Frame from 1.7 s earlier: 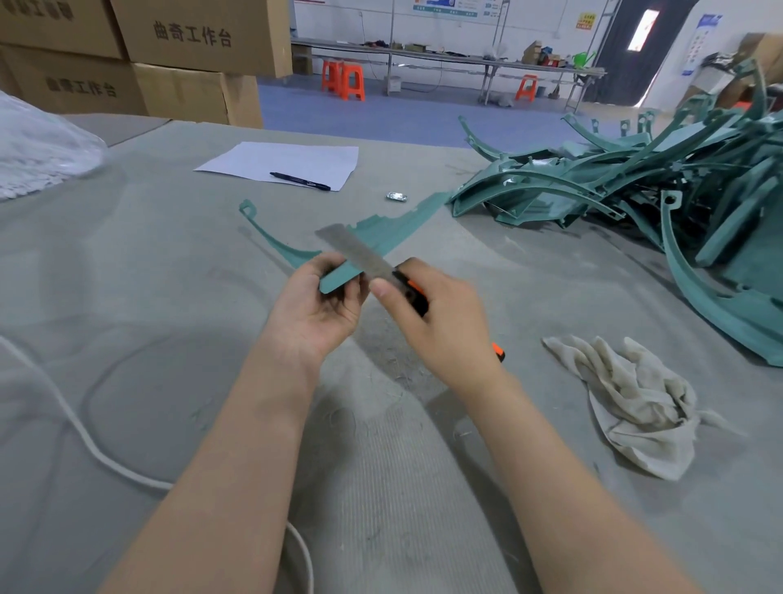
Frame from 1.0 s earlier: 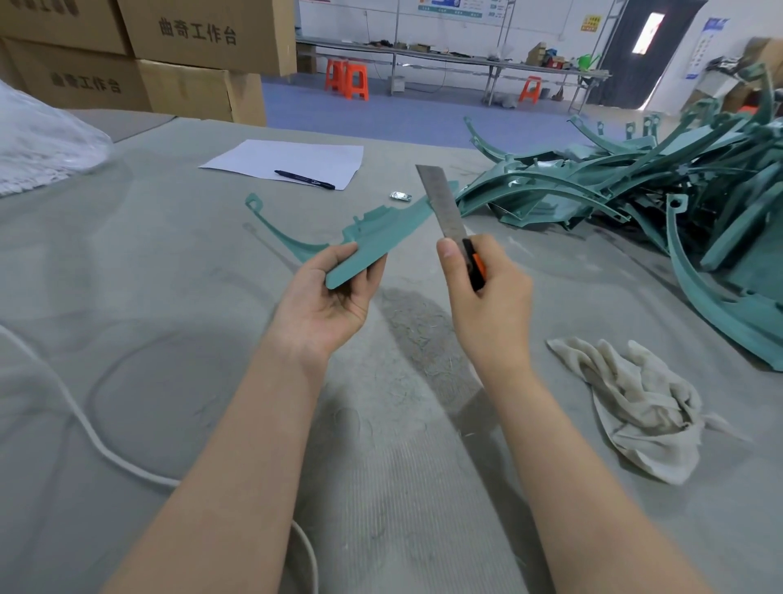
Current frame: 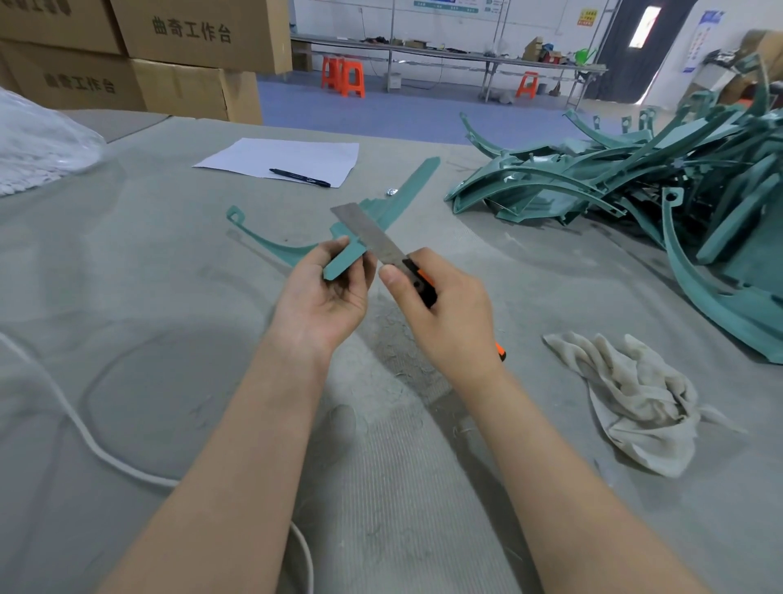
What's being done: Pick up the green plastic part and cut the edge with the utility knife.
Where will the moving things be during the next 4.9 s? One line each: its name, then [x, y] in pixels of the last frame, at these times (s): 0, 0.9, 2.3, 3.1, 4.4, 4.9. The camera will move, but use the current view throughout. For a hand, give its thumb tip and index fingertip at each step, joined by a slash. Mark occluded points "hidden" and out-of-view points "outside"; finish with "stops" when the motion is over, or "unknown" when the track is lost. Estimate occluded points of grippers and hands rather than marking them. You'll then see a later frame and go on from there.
curved green plastic part: [369, 225] [360, 222] [427, 217] [423, 230] [404, 236] [414, 240]
orange utility knife: [420, 282] [403, 290] [496, 316] [440, 275] [401, 296] [426, 287]
left hand: [358, 239]/[366, 230] [350, 240]/[358, 233] [436, 238]/[435, 240] [376, 259]/[397, 247] [375, 276]/[393, 258] [369, 271]/[388, 253]
right hand: [381, 266]/[399, 286] [365, 273]/[384, 289] [447, 245]/[460, 254] [408, 260]/[440, 291] [363, 284]/[396, 311] [390, 274]/[425, 306]

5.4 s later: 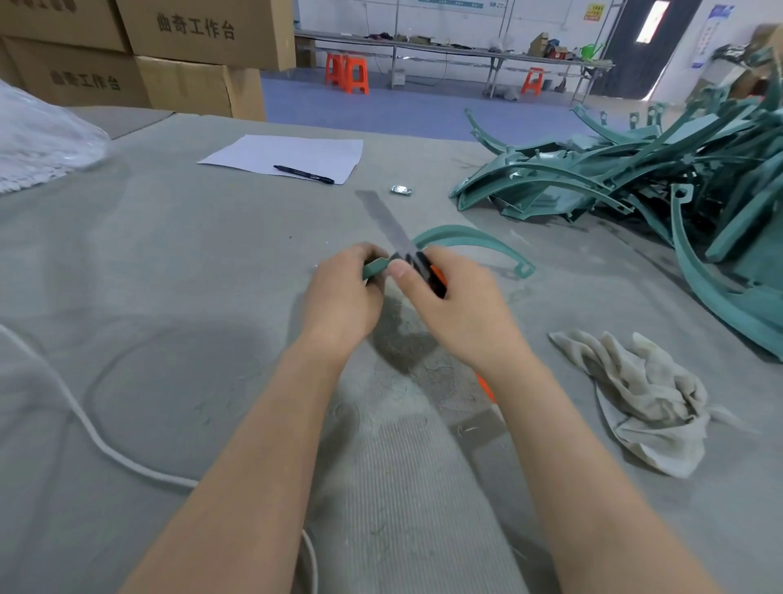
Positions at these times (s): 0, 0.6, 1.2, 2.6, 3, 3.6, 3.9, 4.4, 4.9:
curved green plastic part: [425, 240] [454, 240] [426, 246] [416, 235] [412, 233] [409, 229] [403, 222] [398, 241] [404, 251]
orange utility knife: [432, 277] [433, 270] [495, 273] [438, 282] [428, 286] [425, 289] [423, 284] [431, 269] [430, 276]
left hand: [373, 270]/[388, 266] [380, 278]/[399, 265] [382, 274]/[401, 260] [366, 271]/[382, 252] [361, 277]/[380, 258] [364, 278]/[388, 262] [368, 269]/[378, 260] [366, 271]/[378, 248] [370, 275]/[381, 259]
right hand: [391, 263]/[427, 293] [402, 269]/[417, 277] [467, 248]/[470, 259] [398, 265]/[438, 299] [388, 271]/[425, 303] [384, 273]/[420, 307] [376, 260]/[403, 299] [388, 266]/[399, 262] [407, 269]/[436, 284]

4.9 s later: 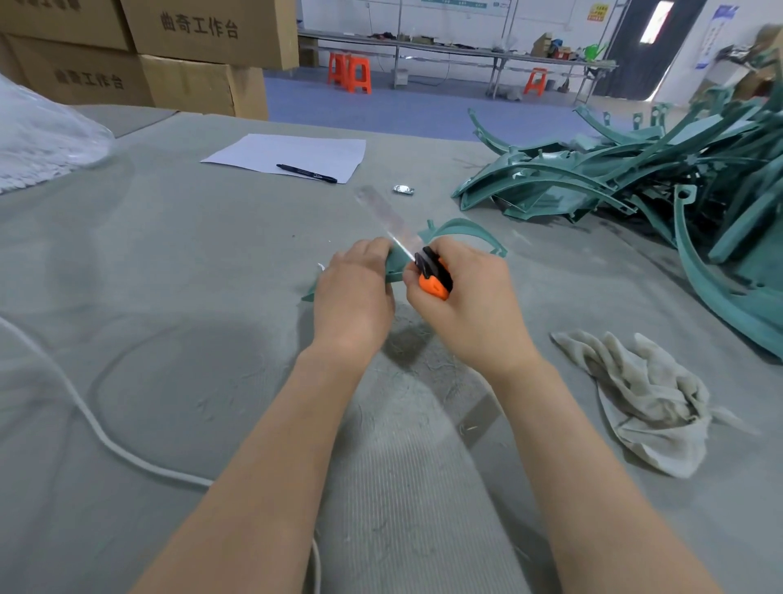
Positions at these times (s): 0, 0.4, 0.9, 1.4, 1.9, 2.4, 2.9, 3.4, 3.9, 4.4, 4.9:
curved green plastic part: [406, 250] [413, 237] [411, 214] [397, 228] [376, 223] [373, 221] [371, 219] [380, 219] [375, 220] [369, 210] [388, 205]
orange utility knife: [432, 274] [484, 265] [475, 294] [506, 290] [495, 263] [484, 266] [494, 267] [476, 270] [436, 284] [454, 264] [421, 280]
left hand: [372, 274]/[384, 258] [367, 270]/[386, 235] [411, 279]/[406, 202] [363, 231]/[371, 234] [342, 223]/[349, 227] [336, 219]/[344, 224] [334, 220]/[344, 224] [354, 219]/[365, 217] [344, 225]/[361, 221] [342, 217]/[356, 219] [363, 222]/[378, 220]
right hand: [409, 268]/[438, 282] [456, 244]/[458, 257] [445, 265]/[434, 253] [476, 225]/[466, 246] [476, 228]/[475, 271] [460, 232]/[456, 273] [475, 224]/[462, 266] [450, 240]/[458, 285] [402, 255]/[433, 297] [422, 234]/[426, 271] [381, 256]/[407, 290]

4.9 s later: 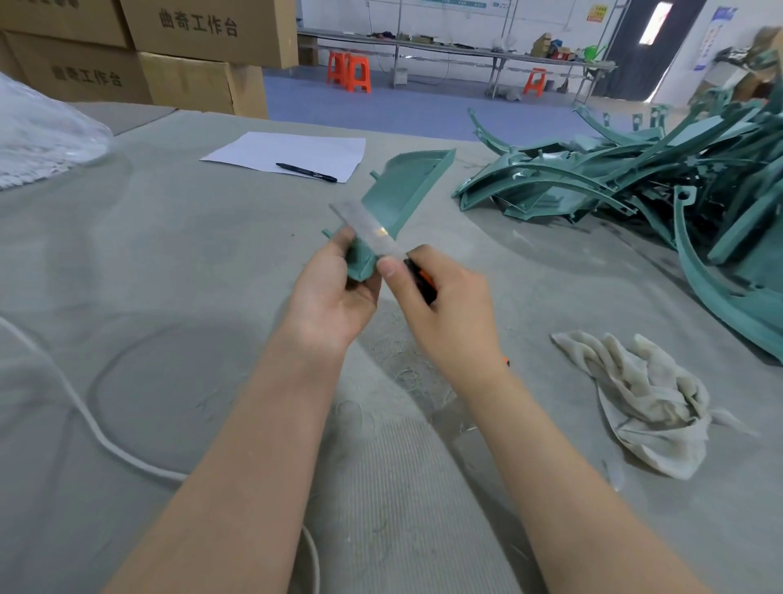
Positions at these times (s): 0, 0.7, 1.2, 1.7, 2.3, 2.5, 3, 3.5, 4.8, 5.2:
curved green plastic part: [389, 206] [395, 214] [374, 201] [368, 181] [358, 174] [352, 174] [316, 192] [370, 204] [407, 206] [230, 145]
orange utility knife: [422, 280] [454, 266] [456, 265] [442, 277] [461, 269] [452, 274] [415, 306] [468, 260] [444, 273] [454, 275]
left hand: [364, 222]/[379, 221] [371, 222]/[389, 226] [346, 206]/[365, 199] [344, 196]/[363, 188] [336, 190]/[349, 178] [330, 190]/[345, 178] [299, 206]/[316, 200] [349, 215]/[367, 211] [378, 231]/[392, 225] [250, 199]/[261, 174]
right hand: [382, 257]/[408, 291] [421, 237]/[436, 277] [421, 236]/[447, 282] [402, 249]/[434, 293] [429, 240]/[459, 287] [420, 247]/[452, 290] [374, 296]/[403, 322] [438, 229]/[445, 267] [406, 246]/[434, 284] [415, 257]/[434, 288]

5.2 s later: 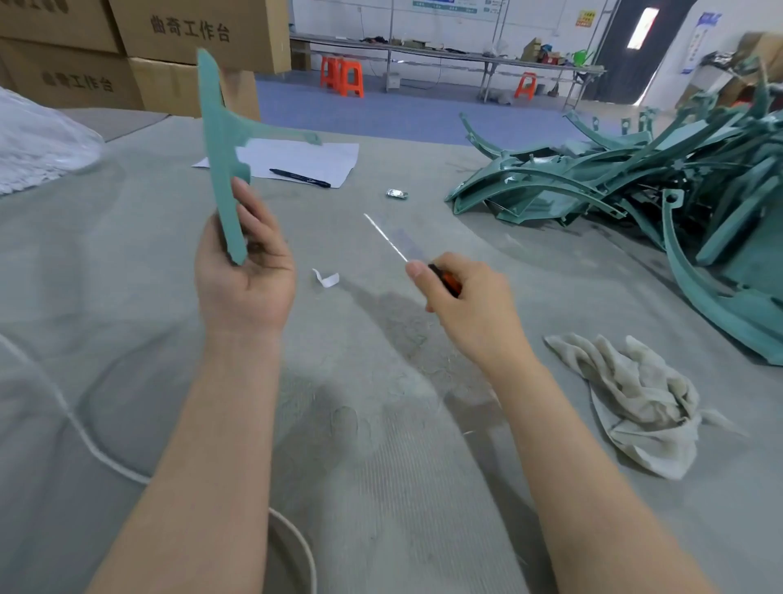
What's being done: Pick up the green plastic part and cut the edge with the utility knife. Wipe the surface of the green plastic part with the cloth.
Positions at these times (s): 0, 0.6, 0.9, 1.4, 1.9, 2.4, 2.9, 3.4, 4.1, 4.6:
curved green plastic part: [223, 153] [375, 204] [383, 220] [375, 223] [414, 217] [401, 176] [435, 222] [420, 225] [437, 254] [392, 226]
orange utility knife: [447, 280] [476, 343] stops
off-white cloth: [637, 397] [637, 397] [637, 397] [506, 171] [474, 240] [419, 258] [529, 232] [485, 240] [502, 239] [461, 247]
left hand: [243, 206]/[253, 181] [349, 224]/[359, 224] [355, 230]/[364, 229] [364, 228]/[372, 217] [396, 225]/[412, 226] [384, 210]/[404, 202] [406, 225]/[428, 226] [392, 231]/[414, 232] [395, 225]/[424, 233] [396, 242]/[405, 230]
right hand: [408, 262]/[427, 292] [568, 247]/[542, 268] [574, 350]/[598, 323] [568, 143]/[557, 89] [482, 247]/[481, 229] [416, 258]/[400, 260] [533, 257]/[506, 247] [484, 233]/[470, 247] [506, 243]/[491, 245] [462, 246]/[453, 238]

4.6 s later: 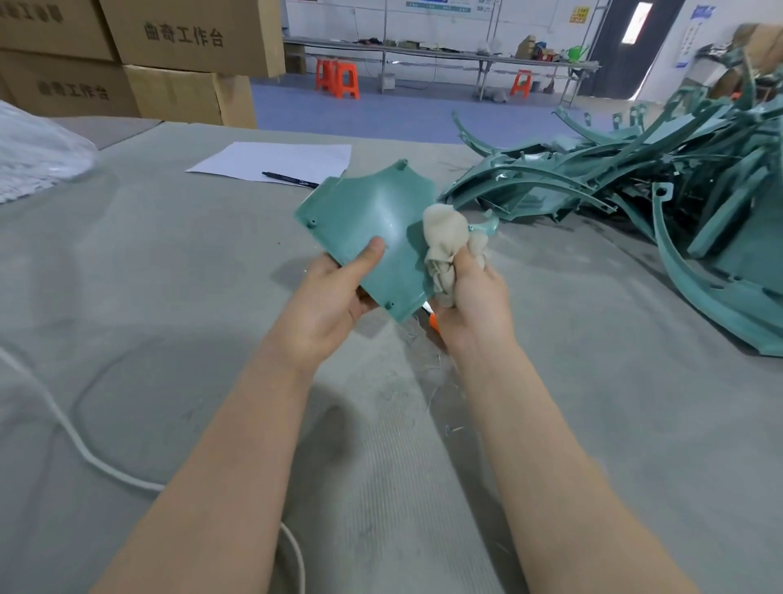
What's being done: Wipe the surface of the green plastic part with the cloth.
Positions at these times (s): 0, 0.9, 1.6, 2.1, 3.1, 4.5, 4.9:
curved green plastic part: [379, 227] [389, 249] [385, 223] [354, 205] [365, 214] [384, 225] [393, 227]
off-white cloth: [448, 245] [553, 251] [540, 247] [507, 220] [360, 243] [411, 230] [419, 228]
left hand: [383, 242]/[392, 230] [351, 254]/[377, 235] [425, 268]/[349, 195] [357, 218]/[372, 233] [339, 223]/[373, 231] [389, 242]/[411, 243] [404, 254]/[424, 266]
right hand: [451, 245]/[440, 237] [531, 254]/[526, 246] [527, 248]/[532, 238] [532, 206]/[538, 209] [365, 275]/[347, 243] [409, 251]/[396, 218] [413, 248]/[404, 212]

